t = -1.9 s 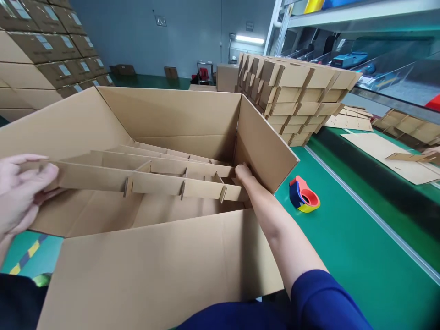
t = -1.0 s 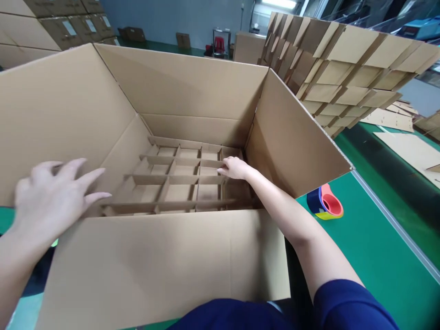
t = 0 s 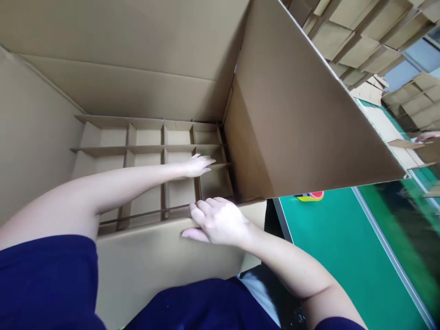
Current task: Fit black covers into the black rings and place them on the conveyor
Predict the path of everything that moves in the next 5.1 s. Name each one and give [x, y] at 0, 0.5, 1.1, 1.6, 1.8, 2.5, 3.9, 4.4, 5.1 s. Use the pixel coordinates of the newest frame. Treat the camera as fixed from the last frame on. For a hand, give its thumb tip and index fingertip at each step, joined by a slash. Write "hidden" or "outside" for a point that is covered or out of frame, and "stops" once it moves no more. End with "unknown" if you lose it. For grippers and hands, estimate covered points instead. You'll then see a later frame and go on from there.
cardboard divider grid: [158, 165] [155, 164] [155, 162] [153, 162] [154, 162] [152, 161] [162, 174] [169, 171] [154, 165]
left hand: [210, 169]/[215, 162] [215, 181]/[219, 167] [225, 175]/[229, 165] [211, 171]/[226, 164] [212, 171]/[227, 165] [208, 172]/[228, 164] [199, 140]/[196, 126] [124, 172]/[120, 159] [187, 170]/[195, 159]
right hand: [177, 242]/[193, 211] [177, 240]/[191, 207] [176, 243]/[191, 207] [176, 243]/[191, 209] [176, 242]/[191, 210] [176, 236]/[194, 214] [180, 232]/[188, 207] [182, 235]/[191, 209] [178, 237]/[195, 209]

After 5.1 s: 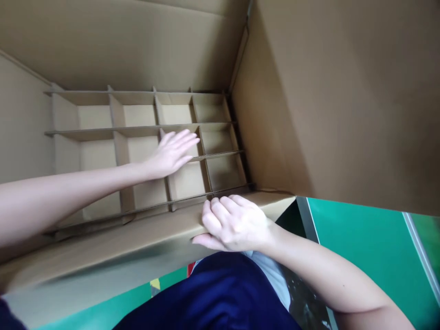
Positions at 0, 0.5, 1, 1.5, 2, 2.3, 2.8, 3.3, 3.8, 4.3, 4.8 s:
cardboard divider grid: [148, 151] [166, 138] [167, 136] [168, 133] [162, 140] [153, 141] [138, 142] [143, 145] [144, 143] [145, 145] [159, 151]
left hand: [190, 155]/[198, 140] [222, 154]/[240, 145] [221, 155]/[228, 154] [231, 154]/[229, 153] [231, 154]/[229, 154] unknown
right hand: [189, 252]/[206, 211] [189, 249]/[203, 211] [187, 252]/[205, 209] [188, 252]/[206, 204] [184, 253]/[203, 215] [232, 161]/[231, 160] [240, 144]/[238, 148] [241, 146]/[240, 150] [237, 146]/[238, 149] [235, 148]/[236, 149] [260, 212]/[248, 187]

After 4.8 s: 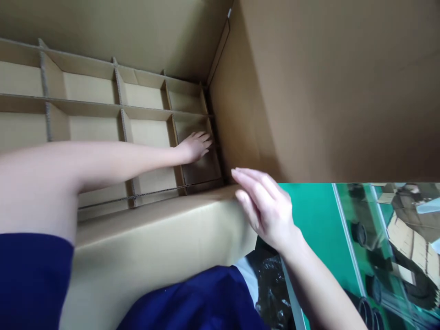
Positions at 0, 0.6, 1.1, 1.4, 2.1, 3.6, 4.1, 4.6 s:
cardboard divider grid: [120, 133] [132, 130] [115, 128] [103, 132] [96, 136] [96, 136] hidden hidden
left hand: [209, 150]/[215, 144] [207, 182]/[210, 183] [200, 187]/[211, 173] [194, 188]/[206, 176] [97, 218]/[124, 200] unknown
right hand: [238, 192]/[228, 170] [242, 202]/[237, 183] [243, 202]/[238, 185] [242, 202]/[238, 186] [242, 202]/[238, 190] [224, 211]/[220, 196] unknown

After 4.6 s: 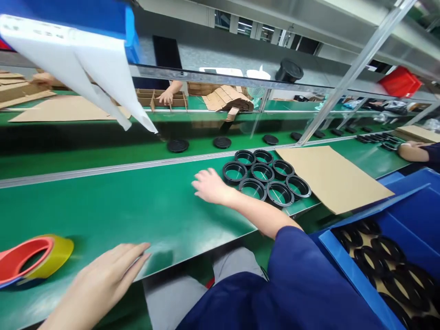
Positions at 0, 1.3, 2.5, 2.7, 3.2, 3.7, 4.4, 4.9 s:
black round louvered cover: [178, 146] [172, 144] [197, 209] [200, 209] [202, 202] [201, 201] [213, 188] [206, 178]
left hand: [148, 254]/[161, 247] [168, 145]/[165, 146] [177, 201]/[189, 193] [173, 199]/[191, 192] [172, 195]/[193, 189] [174, 194]/[197, 191] [197, 175]/[215, 172] [159, 188]/[168, 184]
right hand: [193, 196]/[195, 190] [207, 213]/[204, 216] [207, 200]/[199, 197] [205, 201]/[198, 202] [216, 188]/[201, 193] [218, 187]/[203, 189] [209, 216]/[206, 174] [200, 194]/[202, 169]

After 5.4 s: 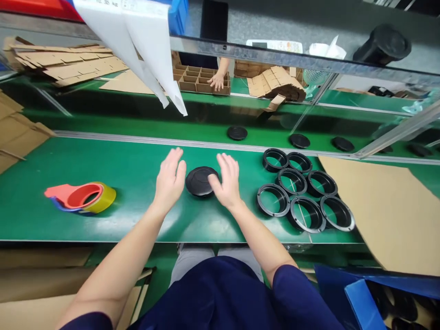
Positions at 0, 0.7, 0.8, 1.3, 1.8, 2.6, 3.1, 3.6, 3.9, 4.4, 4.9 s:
black round louvered cover: [202, 181] [195, 171] [177, 166] [166, 165] stops
black round louvered cover: [237, 133] [237, 133] [237, 133] [226, 129] [200, 166] [239, 188] [262, 188] [263, 191] [230, 184] [239, 181] [238, 183]
black plastic ring: [273, 200] [273, 200] [273, 200] [273, 200] [273, 200] [273, 200] [273, 200] [249, 188] [221, 190] [238, 189] [237, 190]
left hand: [185, 163]/[186, 150] [207, 178]/[208, 166] [199, 169]/[197, 160] [214, 173]/[214, 165] [184, 158]/[198, 156] [222, 174]/[237, 177] [248, 172]/[264, 177] [252, 185]/[248, 182] [219, 182]/[217, 180] [237, 172]/[234, 153] [246, 195]/[242, 169]
right hand: [208, 175]/[216, 155] [223, 172]/[221, 176] [230, 145]/[231, 151] [229, 124]/[229, 129] [206, 178]/[212, 181] [261, 184]/[243, 177] [243, 207]/[256, 175] [253, 204]/[265, 178] [224, 200]/[230, 172] [262, 165]/[257, 154] [284, 159]/[262, 158]

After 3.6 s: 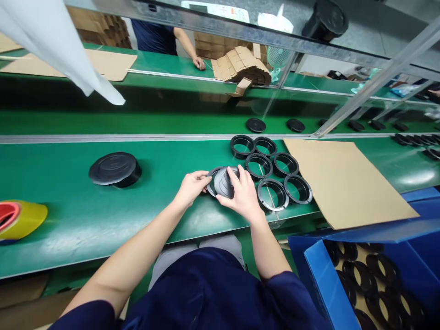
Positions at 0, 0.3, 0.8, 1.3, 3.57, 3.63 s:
black round louvered cover: [226, 182] [192, 181] [198, 177] [202, 178] hidden hidden
black plastic ring: [214, 182] [184, 188] [198, 185] [201, 186] hidden hidden
left hand: [214, 178]/[213, 176] [178, 180]/[178, 178] [194, 167]/[190, 146] [212, 189]/[206, 162] unknown
right hand: [219, 197]/[228, 170] [187, 198]/[192, 167] [221, 157]/[218, 145] [243, 148]/[224, 149] unknown

